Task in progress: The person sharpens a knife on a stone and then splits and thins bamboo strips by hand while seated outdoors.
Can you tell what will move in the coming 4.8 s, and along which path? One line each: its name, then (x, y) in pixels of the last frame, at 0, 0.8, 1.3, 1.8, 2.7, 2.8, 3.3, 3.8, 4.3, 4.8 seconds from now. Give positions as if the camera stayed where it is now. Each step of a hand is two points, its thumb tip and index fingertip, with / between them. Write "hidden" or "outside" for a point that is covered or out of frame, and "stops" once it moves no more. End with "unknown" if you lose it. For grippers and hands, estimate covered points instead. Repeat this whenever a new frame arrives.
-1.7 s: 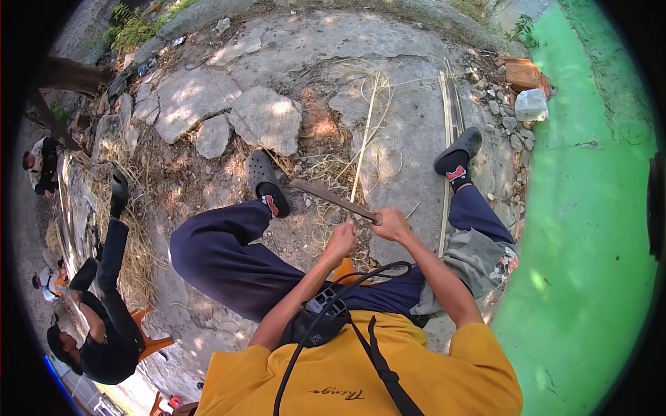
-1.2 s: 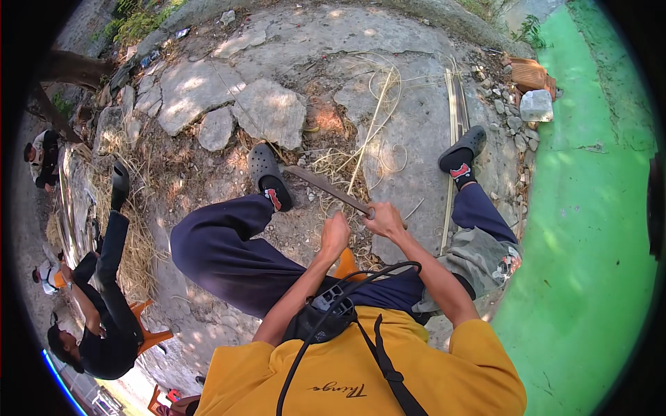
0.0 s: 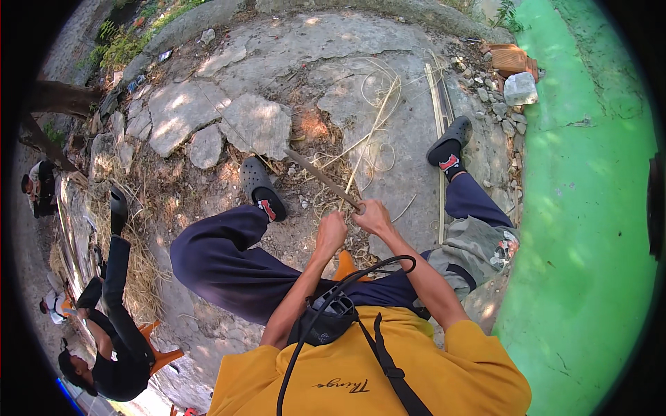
machete with wooden handle: (329, 183) (335, 185) (331, 184) (332, 182) (323, 174) (336, 169) (341, 150) (351, 121) stops
long thin bamboo strip: (365, 148) (370, 151) (371, 149) (364, 147) (360, 148) (360, 153) (349, 161) (324, 84) (395, 36) (387, 24)
left hand: (343, 210)/(340, 218) (346, 215)/(345, 228) (344, 218)/(343, 229) (337, 220)/(336, 234) (329, 221)/(326, 234) (327, 225)/(325, 238) (294, 219)/(280, 185) outside unknown
right hand: (354, 211)/(356, 203) (367, 207)/(370, 201) (362, 208)/(363, 201) (358, 205)/(361, 199) (347, 203)/(350, 196) (359, 197)/(361, 192) (352, 183)/(358, 184) (341, 154)/(350, 169) (344, 161)/(351, 177) (341, 155)/(349, 170)

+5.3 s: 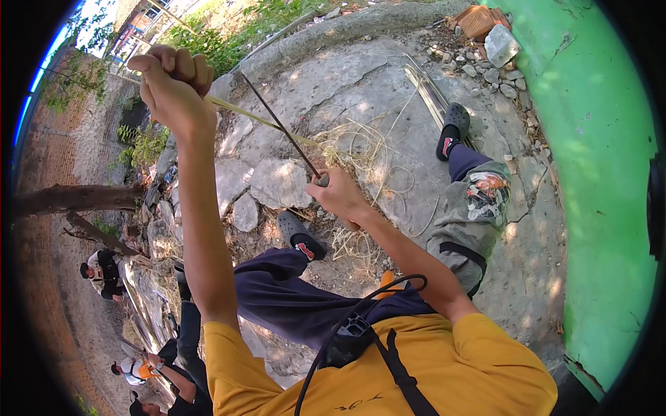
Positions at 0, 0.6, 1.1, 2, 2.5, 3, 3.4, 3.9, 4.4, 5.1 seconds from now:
machete with wooden handle: (302, 154) (302, 162) (295, 160) (331, 164) (331, 167) (335, 171) (333, 165) (332, 167) (354, 182) (378, 199)
long thin bamboo strip: (255, 118) (238, 132) (232, 135) (233, 132) (234, 138) (239, 117) (244, 97) (264, 89) (258, 97) (233, 122)
left hand: (130, 56)/(175, 63) (103, 105)/(138, 112) (92, 119)/(121, 128) (114, 98)/(119, 124) (104, 107)/(113, 130) unknown
right hand: (311, 185)/(321, 192) (314, 194)/(322, 198) (309, 193)/(315, 196) (338, 189)/(344, 194) (340, 192)/(344, 191) (339, 194)/(342, 199) (340, 191)/(345, 195) (341, 190)/(345, 194) (352, 203)/(357, 210) (375, 217)/(380, 225)

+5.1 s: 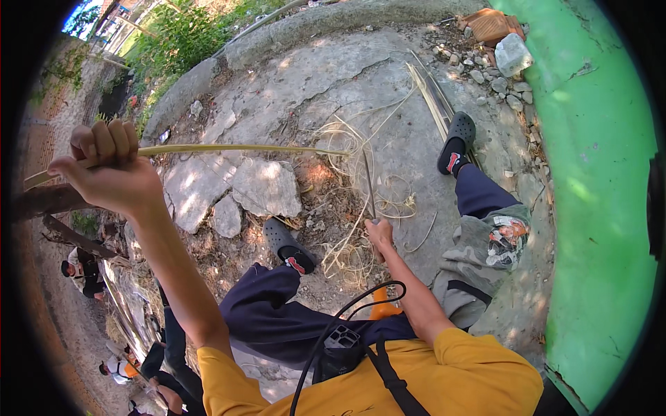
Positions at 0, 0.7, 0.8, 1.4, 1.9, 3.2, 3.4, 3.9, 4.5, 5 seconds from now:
machete with wooden handle: (371, 198) (386, 209) (392, 210) (398, 228) (399, 224) (401, 223) (399, 223) (400, 221) (401, 222) (399, 209)
long thin bamboo strip: (213, 148) (223, 170) (233, 200) (312, 266) (322, 221) (327, 189) (312, 171) (287, 129) (322, 135) (292, 93)
left hand: (48, 164)/(95, 153) (152, 153)/(180, 141) (174, 205)/(202, 190) (300, 308)/(300, 287) (331, 290)/(330, 273) (339, 246)/(350, 241) (335, 245)/(345, 237) (310, 204)/(315, 199) (321, 193)/(329, 195) (317, 226)/(321, 219)
right hand: (367, 217)/(372, 225) (378, 222)/(379, 230) (381, 221)/(381, 229) (389, 228)/(391, 238) (390, 227)/(393, 237) (391, 229)/(393, 235) (391, 229)/(393, 235) (390, 227)/(392, 235) (391, 226)/(393, 233) (388, 211)/(389, 220)

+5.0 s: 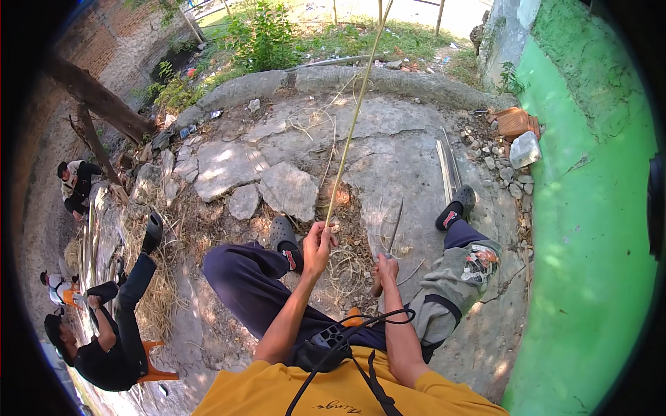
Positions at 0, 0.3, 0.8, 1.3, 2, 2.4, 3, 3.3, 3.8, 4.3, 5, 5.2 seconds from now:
machete with wooden handle: (389, 250) (385, 261) stops
long thin bamboo strip: (354, 123) (396, 102) (410, 100) (419, 101) (398, 98) (348, 93) (319, 105) (315, 110) (314, 111) (300, 111) (285, 121) (270, 138)
left hand: (328, 225)/(332, 222) (336, 229)/(335, 224) (339, 231)/(345, 230) (348, 232)/(354, 231) (353, 165)/(343, 143) (358, 157)/(356, 145) (347, 161)/(346, 156) (346, 163)/(346, 157) (346, 163)/(347, 154) (341, 151)/(339, 149) (301, 132)/(300, 111) (249, 122)/(244, 103)
right hand: (378, 251)/(376, 260) (374, 269)/(383, 274) (376, 277)/(385, 280) (439, 153)/(430, 148) (390, 173)/(392, 167) (369, 193)/(370, 188) (364, 197)/(363, 192) (368, 201)/(364, 198) (367, 197)/(364, 200) (372, 181)/(372, 181) (432, 158)/(428, 159) (448, 167)/(445, 167)

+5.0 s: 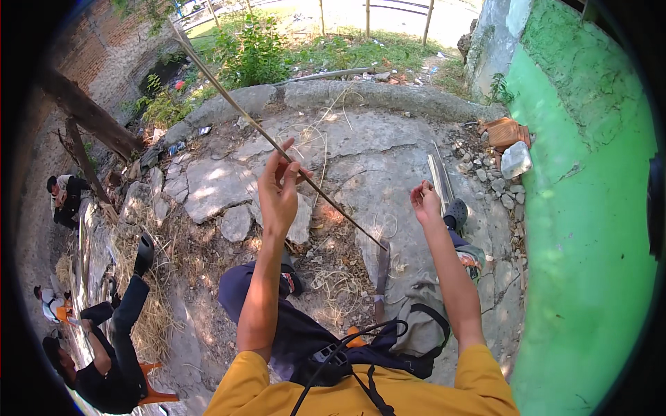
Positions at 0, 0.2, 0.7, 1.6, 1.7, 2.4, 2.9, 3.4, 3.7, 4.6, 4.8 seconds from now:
long thin bamboo strip: (279, 150) (264, 168) (208, 184) (199, 180) (204, 170) (275, 167) (277, 175) (280, 169) (281, 159) (255, 181) (265, 186)
left hand: (295, 161)/(294, 138) (242, 152)/(235, 131) (182, 169)/(178, 152) (169, 174)/(163, 159) (192, 165)/(189, 150) (265, 155)/(268, 130) (266, 155)/(270, 132) (275, 155)/(279, 133) (284, 160)/(290, 140) (286, 191)/(290, 187) (299, 185)/(304, 180)
right hand: (423, 178)/(420, 178) (439, 185)/(436, 185) (460, 118)/(456, 119) (395, 81)/(401, 75) (393, 78)/(395, 73) (342, 238)/(338, 228) (337, 245)/(333, 236) (345, 221)/(345, 221) (377, 182)/(377, 180) (371, 297)/(390, 294) (370, 298)/(389, 296)

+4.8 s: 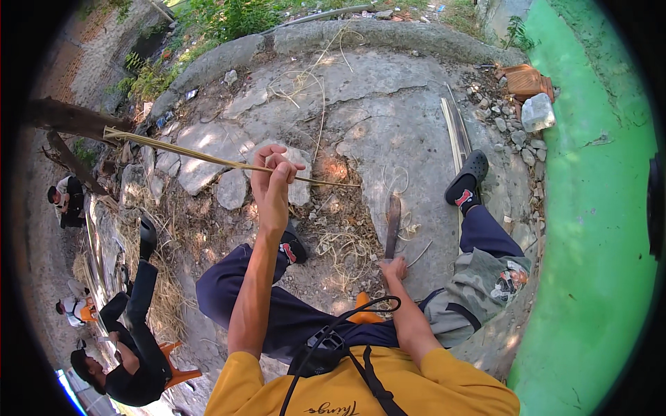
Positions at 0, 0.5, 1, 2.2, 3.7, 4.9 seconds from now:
machete with wooden handle: (391, 243) (400, 240) (393, 250) (568, 227) (312, 205) (312, 205)
long thin bamboo strip: (237, 165) (256, 167) (251, 169) (287, 238) (123, 240) (128, 229)
left hand: (279, 157)/(286, 149) (265, 128)/(277, 129) (211, 127)/(243, 129) (299, 216)/(283, 199) (118, 287)/(125, 264) (119, 287)/(134, 270)
right hand: (380, 261)/(400, 257) (389, 241)/(395, 247) (388, 227)/(389, 233) (537, 202)/(532, 199) (347, 216)/(353, 214) (308, 198)/(324, 202)

